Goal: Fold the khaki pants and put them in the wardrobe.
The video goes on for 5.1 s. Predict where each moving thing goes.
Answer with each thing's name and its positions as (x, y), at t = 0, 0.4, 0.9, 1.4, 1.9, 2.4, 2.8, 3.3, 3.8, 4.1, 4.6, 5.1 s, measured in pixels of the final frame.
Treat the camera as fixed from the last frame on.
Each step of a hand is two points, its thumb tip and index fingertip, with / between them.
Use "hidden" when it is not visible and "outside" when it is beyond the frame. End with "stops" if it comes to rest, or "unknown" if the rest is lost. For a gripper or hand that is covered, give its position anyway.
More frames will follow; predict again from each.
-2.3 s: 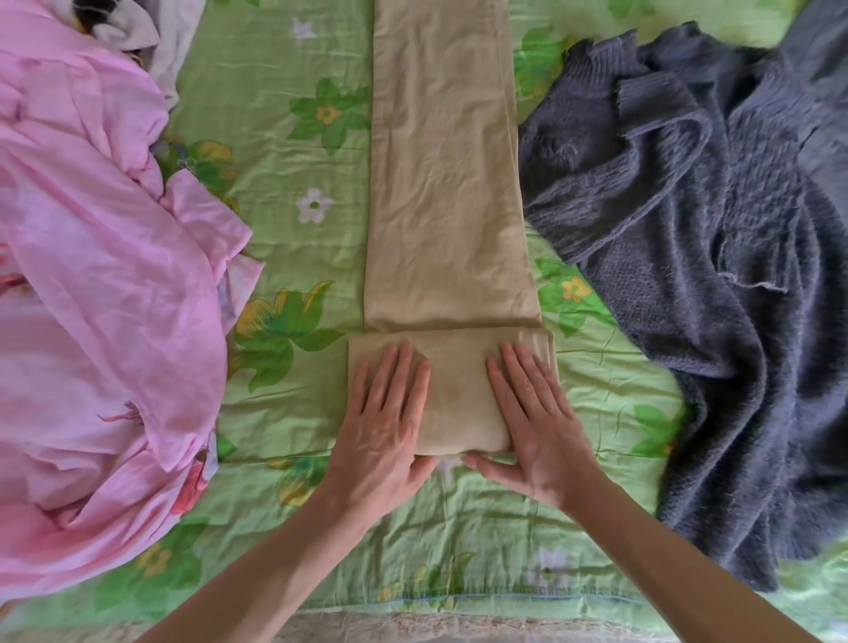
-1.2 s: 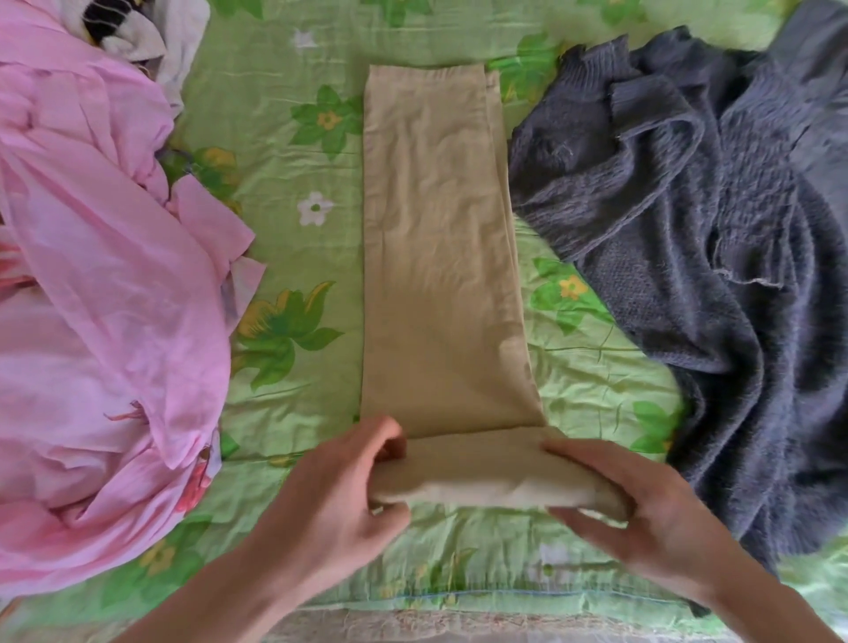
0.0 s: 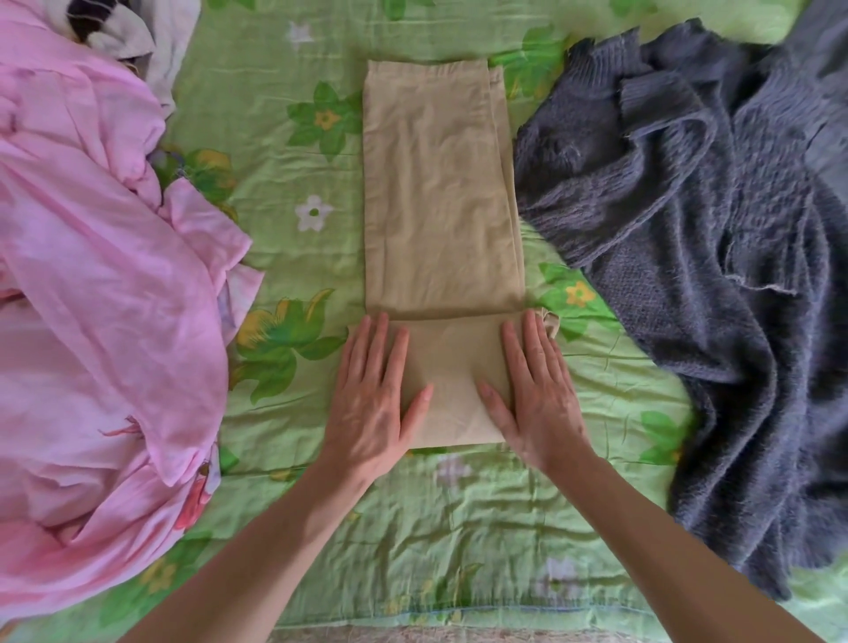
khaki pants: (445, 265) (445, 271) (445, 273) (450, 351) (444, 319) (442, 314) (442, 314) (449, 340) (446, 346) (438, 328) (437, 321) (439, 340)
left hand: (426, 382)/(397, 330) (417, 456)/(409, 363) (412, 452)/(411, 364) (397, 508)/(416, 470) (395, 374)/(370, 325) (437, 437)/(406, 358) (421, 464)/(407, 361) (402, 424)/(412, 401) (355, 317)/(339, 291) (406, 340)/(391, 294) (407, 327)/(346, 281) (383, 307)/(373, 314)
right hand: (484, 379)/(514, 324) (479, 412)/(501, 341) (509, 450)/(495, 360) (542, 502)/(532, 447) (500, 393)/(515, 337) (496, 387)/(518, 333) (488, 415)/(493, 354) (527, 446)/(526, 369) (511, 332)/(571, 271) (487, 336)/(500, 287) (478, 322)/(517, 267) (479, 315)/(494, 309)

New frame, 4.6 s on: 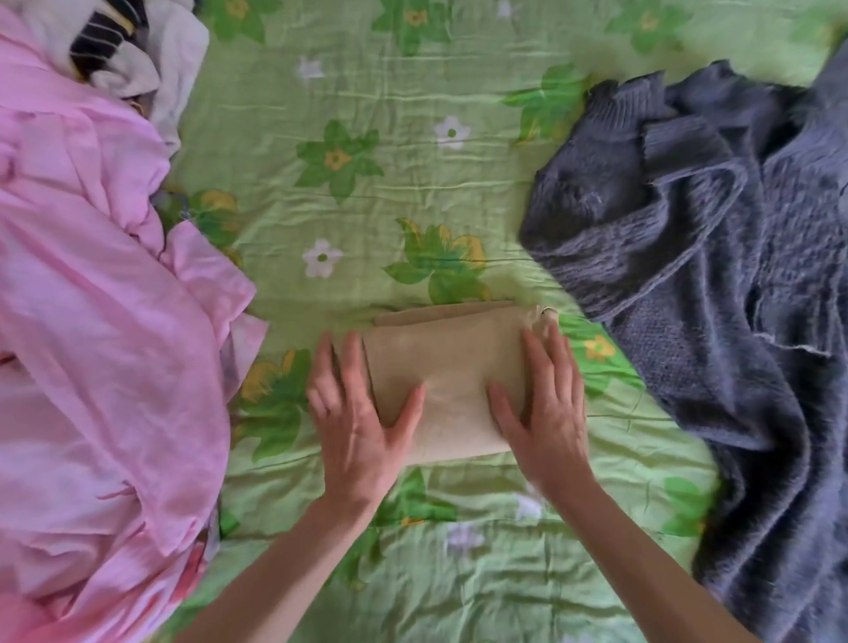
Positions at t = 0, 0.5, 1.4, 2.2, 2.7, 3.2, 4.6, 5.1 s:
khaki pants: (450, 382) (452, 403) hidden hidden hidden hidden hidden hidden
left hand: (419, 387)/(355, 337) (394, 369)/(383, 373) unknown
right hand: (493, 383)/(534, 327) (495, 381)/(509, 366) unknown

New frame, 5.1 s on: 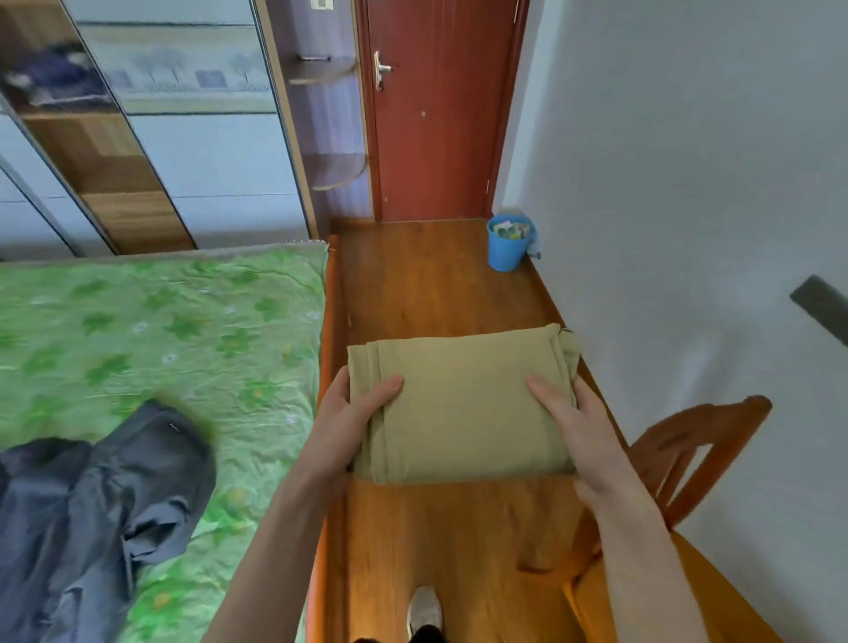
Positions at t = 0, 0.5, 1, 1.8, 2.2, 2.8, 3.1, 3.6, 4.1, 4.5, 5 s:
khaki pants: (464, 406) (446, 266) (445, 156) (377, 104) (349, 90) (302, 74) (289, 75) (248, 75) (174, 69) (127, 72) (55, 67)
left hand: (405, 379)/(389, 361) (405, 248)/(388, 250) (412, 145)/(400, 143) (353, 96)/(345, 100) (325, 82)/(319, 87) (283, 70)/(276, 77) (273, 69)/(265, 76) (234, 74)/(226, 79) (159, 68)/(149, 73) (110, 69)/(99, 76) (31, 60)/(19, 68)
right hand: (532, 374)/(535, 357) (489, 238)/(492, 231) (475, 134)/(478, 132) (396, 86)/(398, 84) (364, 73)/(364, 74) (308, 57)/(304, 60) (291, 60)/(286, 66) (245, 58)/(239, 64) (167, 52)/(163, 56) (122, 56)/(116, 58) (52, 48)/(48, 57)

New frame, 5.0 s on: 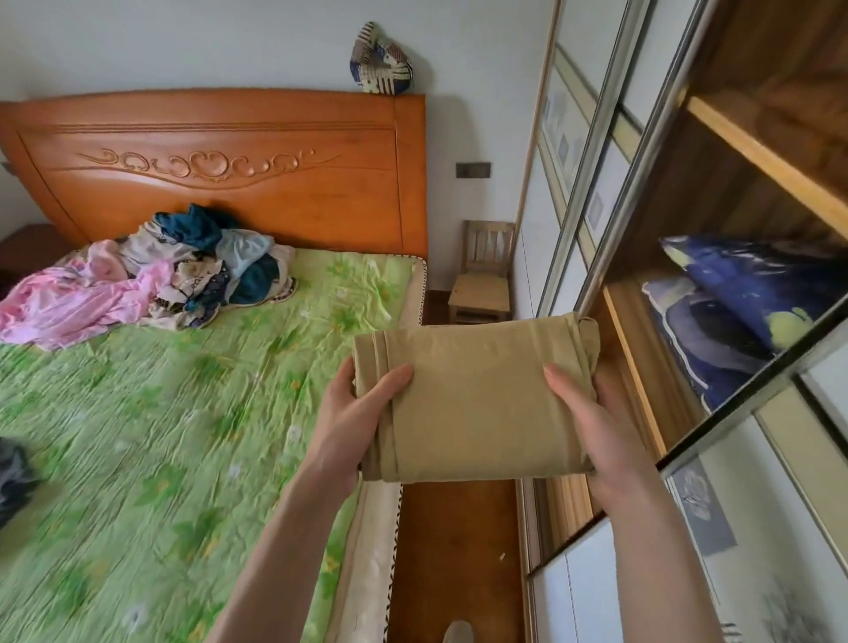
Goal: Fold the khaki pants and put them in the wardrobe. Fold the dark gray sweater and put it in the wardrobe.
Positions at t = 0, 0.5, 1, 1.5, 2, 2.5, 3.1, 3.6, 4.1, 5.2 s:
khaki pants: (476, 400) (519, 309) (562, 204) (605, 192) (649, 160) (764, 7) outside outside outside hidden
left hand: (408, 368)/(394, 350) (471, 277)/(458, 272) (522, 167)/(523, 171) (576, 138)/(585, 151) (628, 111)/(643, 123) outside outside outside outside (701, 396)/(842, 467)
right hand: (548, 369)/(558, 350) (583, 283)/(594, 276) (628, 183)/(656, 187) (678, 169)/(724, 204) (699, 123)/(767, 153) outside outside outside outside (569, 491)/outside

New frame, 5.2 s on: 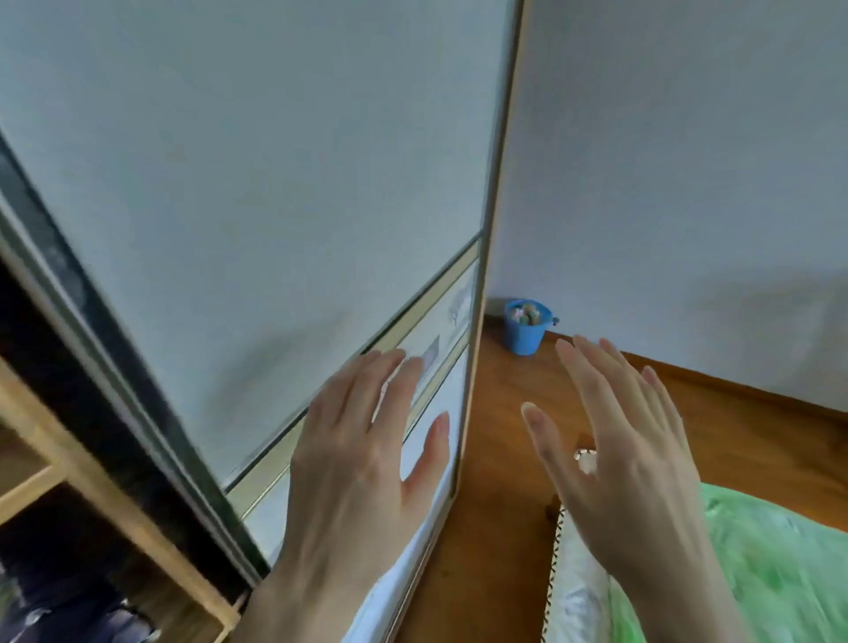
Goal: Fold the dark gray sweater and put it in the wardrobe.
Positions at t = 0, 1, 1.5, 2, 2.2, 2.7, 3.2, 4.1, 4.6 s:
left hand: (436, 410)/(413, 365) (633, 292)/(621, 273) (638, 233)/(630, 223) (656, 217)/(651, 213) (677, 218)/(675, 211) (776, 212)/(777, 210) outside outside outside
right hand: (532, 411)/(562, 349) (705, 323)/(731, 302) (688, 246)/(714, 234) (698, 223)/(724, 217) (722, 230)/(748, 227) (806, 219)/(838, 225) outside outside outside

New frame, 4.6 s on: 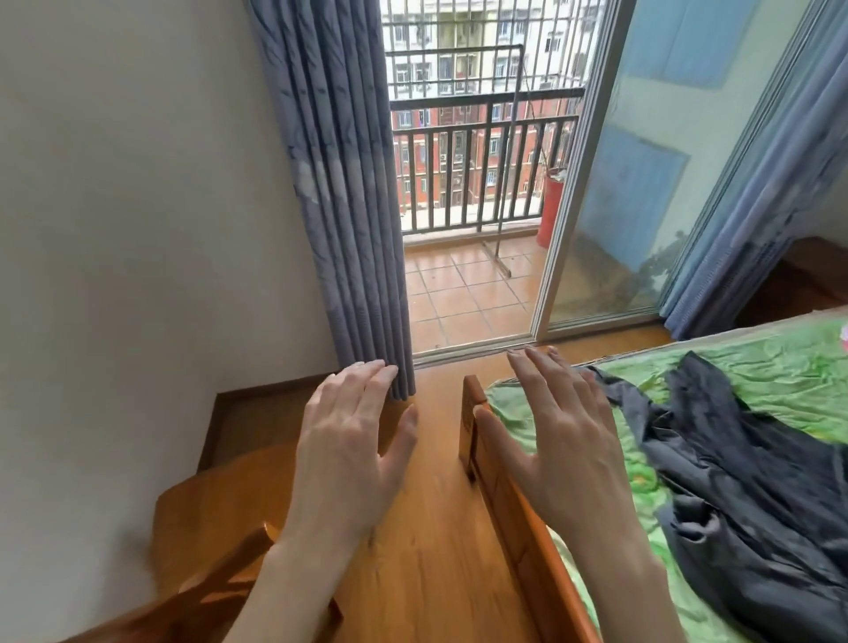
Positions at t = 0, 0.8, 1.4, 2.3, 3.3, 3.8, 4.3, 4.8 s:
left hand: (415, 404)/(392, 369) (412, 201)/(408, 194) (444, 170)/(443, 162) (583, 151)/(590, 146) (747, 188)/(766, 190) outside outside outside
right hand: (485, 410)/(516, 354) (440, 196)/(464, 183) (473, 175)/(494, 169) (597, 161)/(622, 163) (740, 204)/(764, 215) outside outside outside

